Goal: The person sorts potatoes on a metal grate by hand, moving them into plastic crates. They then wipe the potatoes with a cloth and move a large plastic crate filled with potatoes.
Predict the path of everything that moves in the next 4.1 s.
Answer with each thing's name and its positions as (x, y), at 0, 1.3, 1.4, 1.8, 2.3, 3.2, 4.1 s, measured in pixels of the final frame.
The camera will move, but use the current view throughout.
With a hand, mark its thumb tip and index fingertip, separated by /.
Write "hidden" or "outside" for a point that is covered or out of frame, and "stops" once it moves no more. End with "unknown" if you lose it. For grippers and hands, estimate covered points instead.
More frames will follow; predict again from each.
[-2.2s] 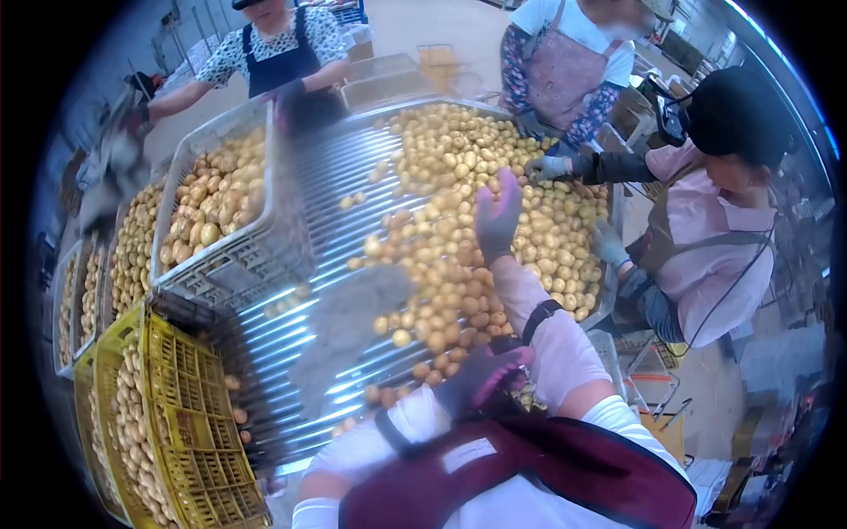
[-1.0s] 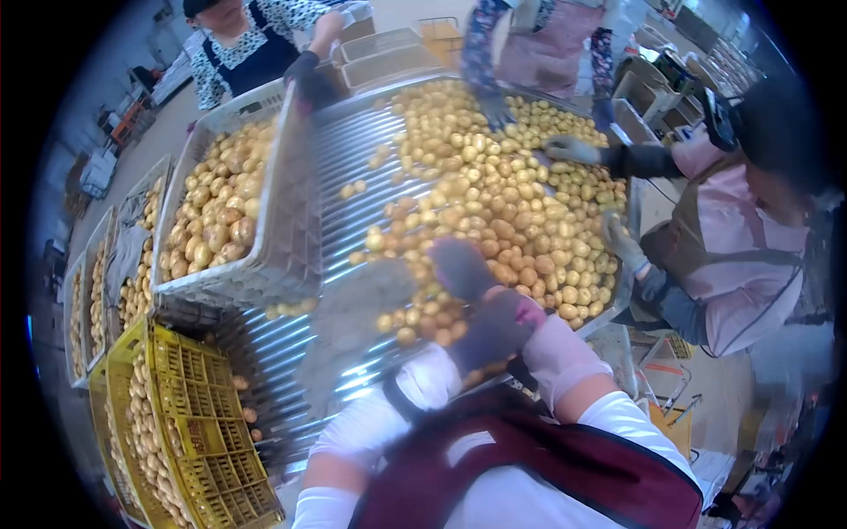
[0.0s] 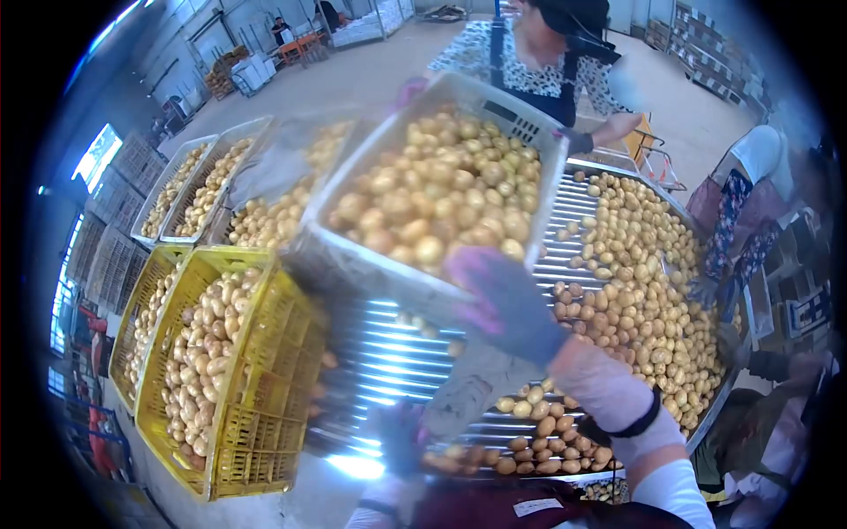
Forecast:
white plastic crate: (437, 198) (467, 237) (457, 244) (472, 222) (498, 236) (342, 35) hidden
grey cloth: (474, 377) (474, 377) (474, 377) (474, 377) (474, 377) (467, 390) (433, 399)
left hand: (425, 428)/(415, 411) (413, 360)/(412, 355) (430, 367)/(426, 360) (501, 343)/(460, 300) (579, 339)/(572, 264) (425, 405)/(419, 385) (338, 329)/(357, 306)
right hand: (463, 306)/(457, 267) (576, 333)/(583, 319) (579, 330)/(591, 312) (570, 309)/(574, 302) (507, 338)/(512, 321) (538, 414)/(555, 379) (540, 388)/(540, 377)

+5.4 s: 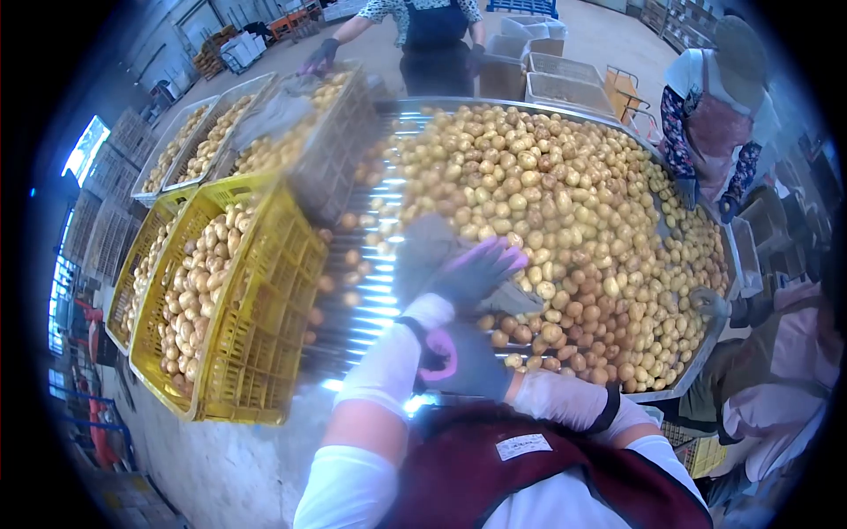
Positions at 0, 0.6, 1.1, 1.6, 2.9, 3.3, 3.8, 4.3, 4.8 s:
grey cloth: (453, 271) (471, 280) (448, 272) (478, 265) (517, 279) (492, 288) (559, 191) (564, 189) (520, 257)
left hand: (481, 255)/(472, 227) (450, 210)/(441, 192) (493, 266)/(499, 244) (467, 244)/(448, 216) (355, 242)/(363, 235) (319, 253)/(322, 239) (463, 165)/(446, 134) (517, 163)/(514, 148) (491, 263)/(495, 239)
right hand: (425, 368)/(431, 346) (435, 369)/(432, 347) (424, 349)/(427, 342) (444, 309)/(442, 305) (621, 341)/(620, 327) (576, 302)/(574, 290) (616, 209)/(631, 187) (598, 170)/(608, 170) (539, 266)/(536, 254)

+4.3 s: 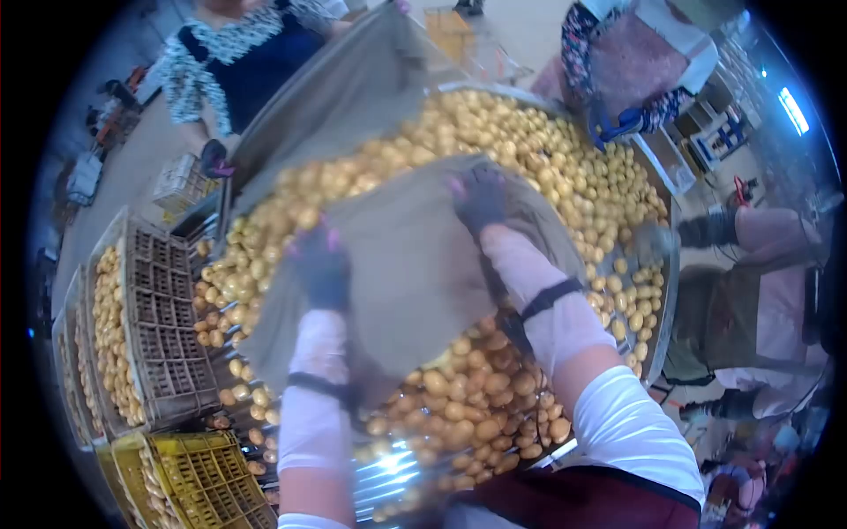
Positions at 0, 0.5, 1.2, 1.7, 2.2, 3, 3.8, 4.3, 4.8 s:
grey cloth: (410, 271) (402, 375) (344, 372) (310, 330) (321, 351) (328, 358) (352, 480) (477, 400) (427, 349)
left hand: (338, 246)/(324, 226) (375, 398)/(362, 367) (364, 393)/(341, 375) (342, 356)/(321, 336) (339, 380)/(315, 360) (330, 401)/(316, 385) (280, 528)/(270, 516) (425, 445)/(416, 422) (423, 365)/(411, 340)
right hand: (450, 185)/(465, 172) (430, 368)/(421, 345) (365, 362)/(363, 347) (332, 329)/(340, 322) (329, 343)/(323, 341) (341, 374)/(351, 363) (476, 313)/(472, 279) (588, 367)/(590, 345) (445, 272)/(451, 250)

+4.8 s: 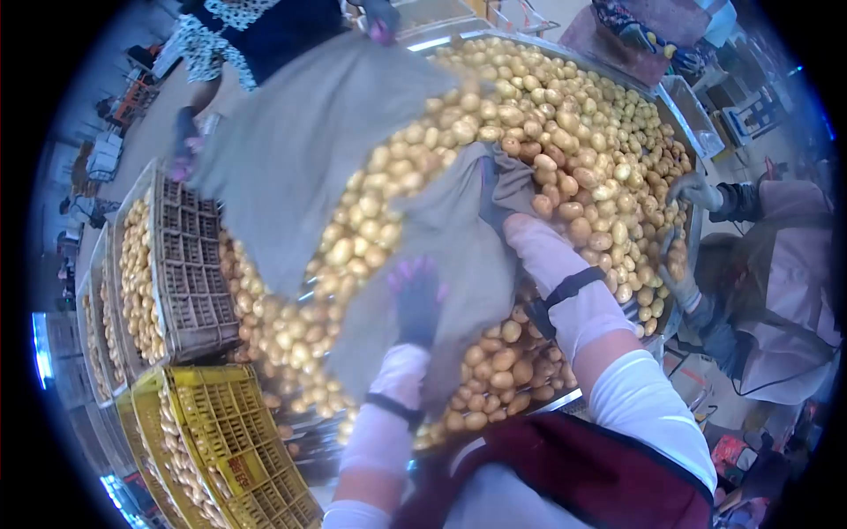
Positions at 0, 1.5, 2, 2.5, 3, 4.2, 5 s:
grey cloth: (443, 271) (402, 318) (396, 290) (409, 332) (528, 320) (541, 203) (537, 195)
left hand: (440, 293)/(429, 265) (418, 356)/(386, 333) (385, 333)/(353, 306) (402, 398)/(384, 375) (459, 336)/(456, 309) (528, 251)/(517, 226) (547, 246)/(528, 222)
right hand: (465, 200)/(472, 179) (423, 320)/(432, 316) (405, 308)/(413, 303) (450, 346)/(453, 340) (599, 292)/(585, 281) (559, 153)/(567, 170) (549, 114)/(556, 110)

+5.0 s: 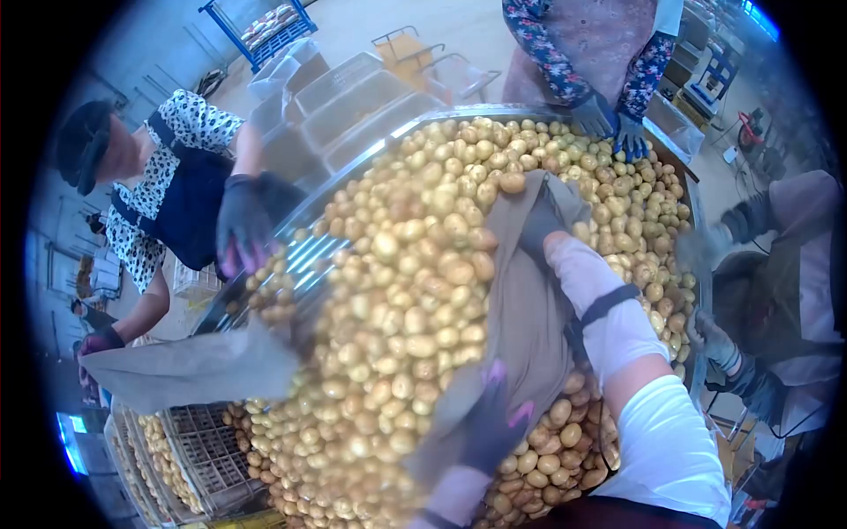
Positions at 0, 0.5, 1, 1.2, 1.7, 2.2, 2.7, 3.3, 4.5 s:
grey cloth: (516, 324) (493, 347) (460, 383) (445, 366) (450, 440) (575, 478) (549, 378) (528, 405) (401, 504)
left hand: (530, 401)/(507, 371) (518, 455)/(511, 431) (478, 473)/(469, 457) (491, 447)/(476, 430) (375, 517)/(372, 510) outside (507, 465)/(495, 431) (503, 483)/(489, 451) outside
right hand: (511, 213)/(519, 201) (463, 366)/(458, 349) (417, 327)/(410, 315) (388, 307)/(386, 286) (483, 376)/(476, 343) (693, 416)/(696, 393) (584, 267)/(596, 235) (529, 422)/(522, 389) outside/(385, 509)

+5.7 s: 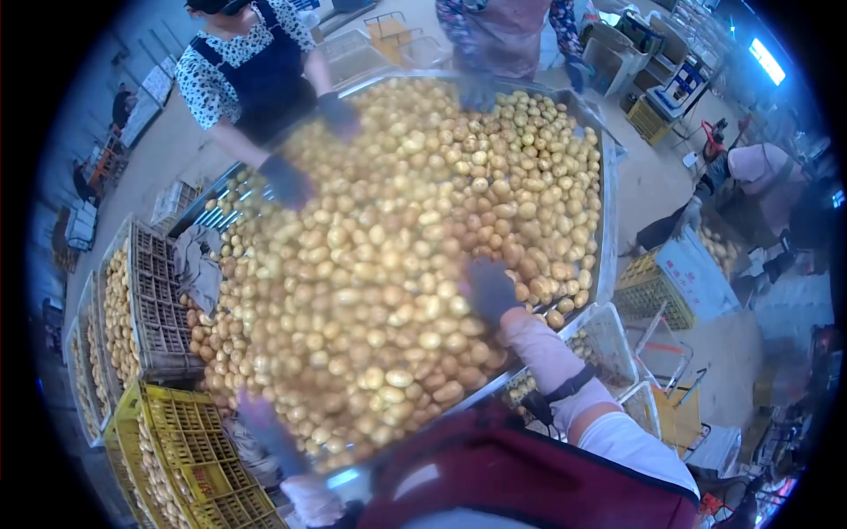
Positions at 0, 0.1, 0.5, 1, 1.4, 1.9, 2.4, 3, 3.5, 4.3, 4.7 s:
handful of potatoes: hidden (467, 288) (505, 285) (617, 438) (625, 479) hidden hidden hidden hidden hidden hidden
left hand: (260, 405)/(242, 391) (330, 384)/(306, 361) (418, 375)/(399, 342) (421, 375)/(401, 341) (421, 380)/(400, 342) (421, 349)/(411, 316) (426, 339)/(417, 309) (418, 331)/(417, 302) (528, 219)/(522, 198) (441, 315)/(435, 287) (466, 263)/(452, 236)
right hand: (459, 288)/(467, 274) (457, 292)/(465, 280) (514, 278)/(496, 269) (637, 431)/(626, 417) (636, 472)/(632, 468) (539, 325)/(558, 299) (473, 211)/(467, 191) (452, 231)/(450, 228) (460, 246)/(457, 237) (459, 250)/(445, 238) (472, 252)/(448, 238)

